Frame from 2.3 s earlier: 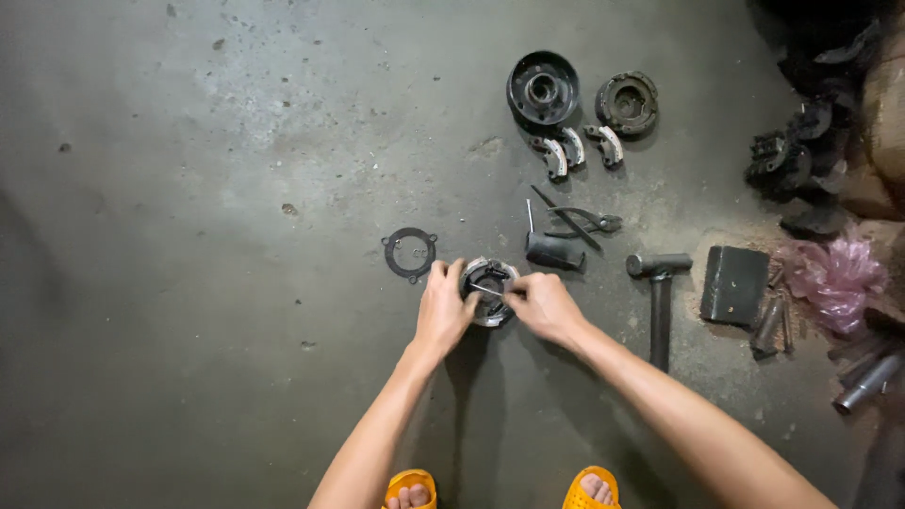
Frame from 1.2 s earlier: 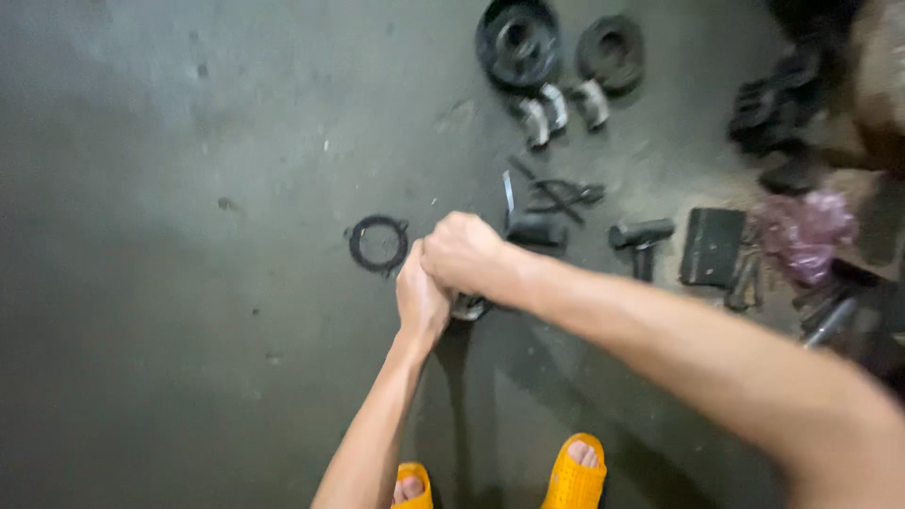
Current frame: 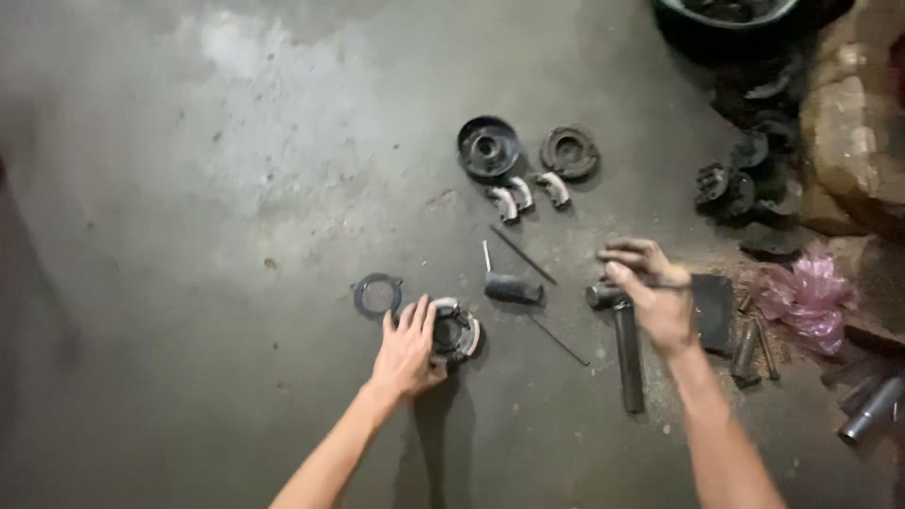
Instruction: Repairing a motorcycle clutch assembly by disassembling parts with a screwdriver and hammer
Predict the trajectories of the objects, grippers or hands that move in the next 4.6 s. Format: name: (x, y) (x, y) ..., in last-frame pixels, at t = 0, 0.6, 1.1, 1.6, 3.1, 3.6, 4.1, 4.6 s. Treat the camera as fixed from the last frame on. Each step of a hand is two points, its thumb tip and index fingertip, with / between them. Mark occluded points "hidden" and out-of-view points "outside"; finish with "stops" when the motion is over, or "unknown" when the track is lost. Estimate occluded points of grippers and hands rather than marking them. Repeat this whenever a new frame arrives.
round clutch shoe assembly: (450, 332) (429, 319) (439, 323) (433, 315) (412, 315) stops
dark metal pliers: (639, 269) (467, 321) (477, 322) (482, 310) (403, 319) (444, 335) (451, 332) (551, 291)
left hand: (438, 372)/(428, 305) (459, 348)/(421, 293) (460, 354)/(425, 296) (456, 343)/(413, 289) (429, 317)/(439, 319) (457, 363)/(455, 345) (428, 347)/(437, 342) (400, 334)/(398, 335)
right hand: (601, 264)/(605, 264) (458, 314)/(451, 313) (453, 304)/(440, 305) (477, 297)/(464, 297) (448, 334)/(425, 308) (447, 348)/(446, 332) (469, 334)/(464, 333) (534, 288)/(545, 295)

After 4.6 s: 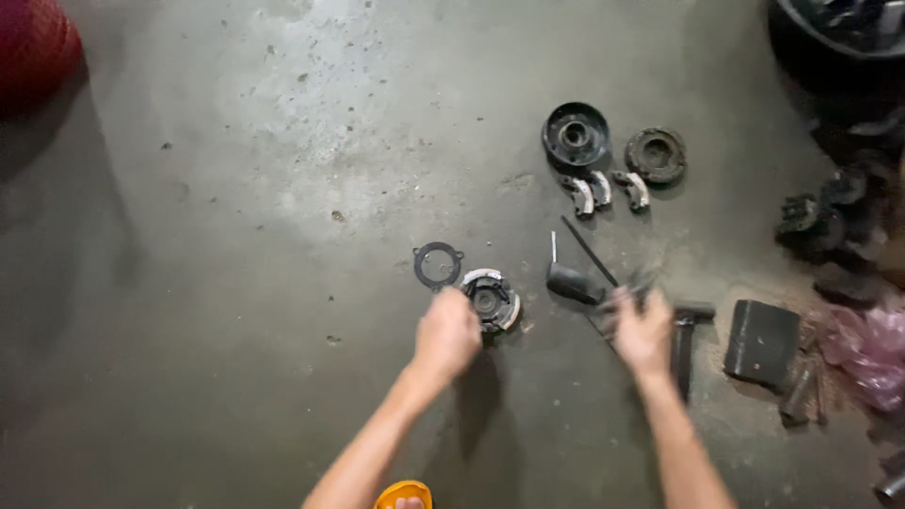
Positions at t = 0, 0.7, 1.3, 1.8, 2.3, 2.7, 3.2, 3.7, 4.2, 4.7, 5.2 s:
round clutch shoe assembly: (488, 301) (488, 301) (488, 301) (488, 301) (493, 295) (492, 296) (508, 284) stops
black three-tab retaining ring: (437, 264) (442, 270) (442, 284) (508, 294) (493, 296) (492, 296) (507, 283) stops
dark metal pliers: (632, 297) (631, 253) (646, 248) (646, 248) (646, 248) (646, 248) (646, 248) (670, 232) (574, 284) (470, 290) (479, 293)
left hand: (470, 317)/(468, 317) (436, 255)/(436, 249) (421, 287)/(414, 278) (478, 322)/(475, 323) (470, 300)/(459, 299) (469, 300)/(458, 301) (451, 286)/(449, 286) (435, 254)/(438, 247) (436, 256)/(432, 251) (449, 279)/(447, 272) (459, 282)/(460, 282)
right hand: (612, 291)/(620, 300) (596, 274)/(603, 254) (512, 320)/(506, 311) (524, 314)/(524, 315) (513, 307)/(507, 321) (508, 310)/(523, 327) (586, 257)/(586, 264) (660, 232)/(669, 228) (563, 284)/(560, 300) (466, 300)/(479, 329) (473, 301)/(488, 327)

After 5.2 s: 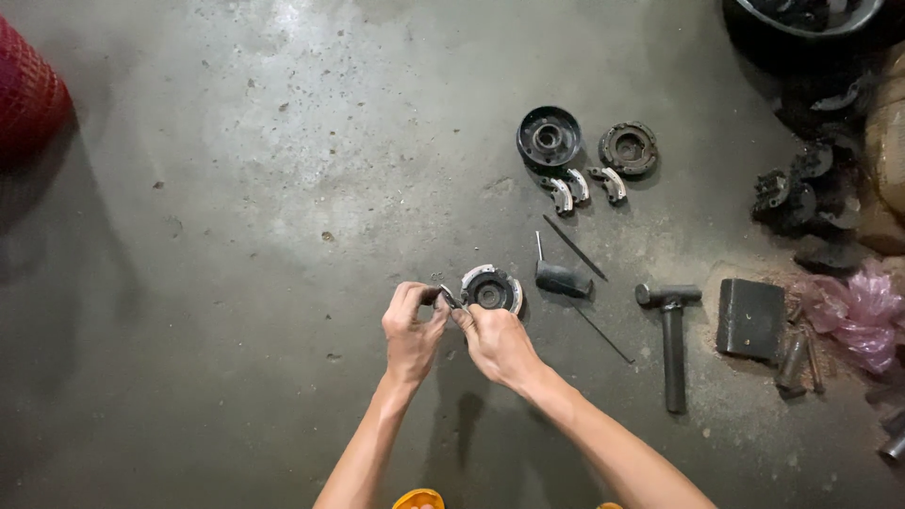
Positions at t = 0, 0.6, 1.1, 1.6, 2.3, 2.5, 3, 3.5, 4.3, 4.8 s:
dark metal pliers: (454, 303) (463, 300) (555, 320) (529, 331) (522, 337) (519, 337) (520, 335) stops
left hand: (439, 295)/(440, 295) (450, 295)/(450, 297) (473, 318)/(463, 280) (494, 335)/(502, 259) (419, 283)/(415, 266) (384, 296)/(383, 296) (419, 306)/(416, 300) (488, 315)/(489, 311) (503, 331)/(499, 320) (495, 330)/(497, 322)
right hand: (456, 312)/(474, 336) (469, 310)/(480, 340) (554, 342)/(554, 361) (531, 352)/(537, 368) (516, 352)/(529, 370) (514, 353)/(524, 376) (513, 349)/(522, 371) (513, 346)/(522, 367) (515, 346)/(524, 368) (528, 358)/(535, 373)

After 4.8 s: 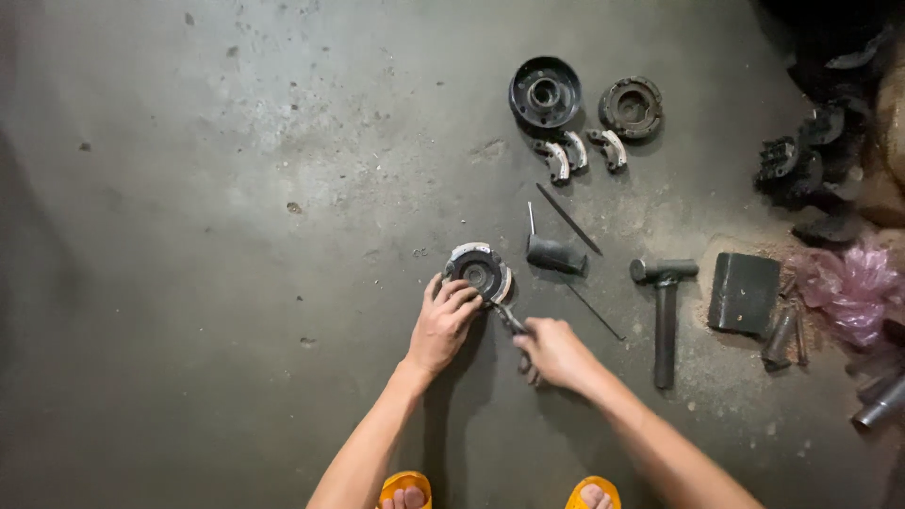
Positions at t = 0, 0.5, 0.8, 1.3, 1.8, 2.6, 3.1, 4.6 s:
dark metal pliers: (513, 322) (522, 332) (520, 326) (512, 320) (514, 325) (500, 312) (503, 324) (468, 288)
left hand: (478, 309)/(480, 301) (467, 317)/(480, 307) (465, 317)/(478, 307) (463, 316)/(474, 306) (463, 316)/(476, 306) (463, 314)/(477, 302) (459, 311)/(469, 301) (447, 281)/(445, 271)
right hand: (512, 340)/(519, 355) (503, 319)/(522, 329) (506, 311)/(525, 317) (503, 310)/(521, 320) (503, 307)/(519, 315) (506, 315)/(519, 321) (495, 317)/(511, 327) (473, 300)/(482, 334)

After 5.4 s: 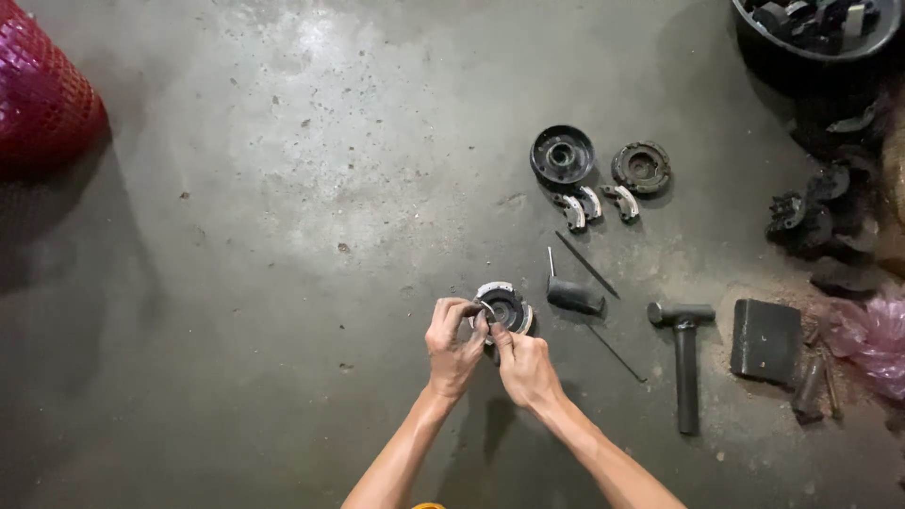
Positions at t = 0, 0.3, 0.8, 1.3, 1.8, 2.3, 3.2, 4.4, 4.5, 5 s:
dark metal pliers: (492, 320) (539, 344) (560, 362) (536, 360) (531, 350) (533, 351) (527, 347) (528, 349) (530, 349) (548, 348)
left hand: (482, 311)/(481, 313) (428, 326)/(430, 316) (492, 332)/(517, 281) (501, 351)/(508, 280) (500, 342)/(503, 274) (403, 321)/(399, 319) (496, 321)/(498, 315) (509, 327)/(502, 323) (511, 330)/(503, 324) (512, 336)/(510, 324)
right hand: (499, 328)/(506, 370) (542, 344)/(534, 376) (563, 375)/(562, 396) (540, 372)/(545, 393) (528, 361)/(537, 384) (524, 362)/(533, 386) (522, 360)/(530, 378) (524, 358)/(531, 377) (525, 358)/(530, 377) (550, 365)/(557, 365)

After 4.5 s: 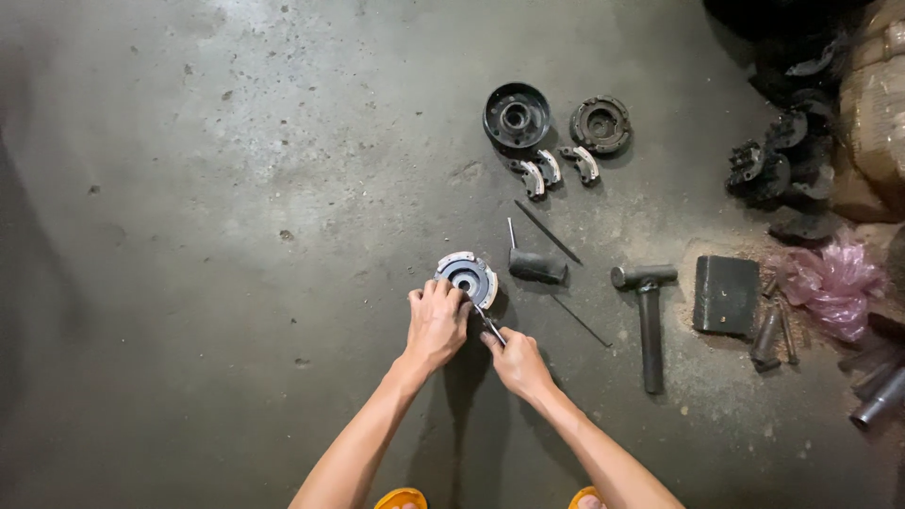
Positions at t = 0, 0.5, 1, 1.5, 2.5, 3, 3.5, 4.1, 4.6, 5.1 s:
dark metal pliers: (492, 327) (510, 325) (514, 332) (506, 323) (485, 303) (512, 289) (448, 290) (443, 294) (446, 295) (499, 320)
left hand: (470, 311)/(462, 305) (471, 316)/(469, 305) (456, 320)/(468, 313) (453, 320)/(466, 314) (393, 281)/(391, 273) (408, 274)/(403, 266) (413, 280)/(414, 270) (424, 289)/(425, 288) (428, 291)/(427, 291) (388, 298)/(384, 291)
right hand: (487, 337)/(494, 356) (512, 344)/(520, 341) (505, 320)/(522, 333) (479, 318)/(504, 321) (493, 315)/(498, 315) (502, 293)/(500, 299) (452, 305)/(458, 330) (446, 309)/(459, 333) (447, 309)/(462, 332) (503, 325)/(500, 344)

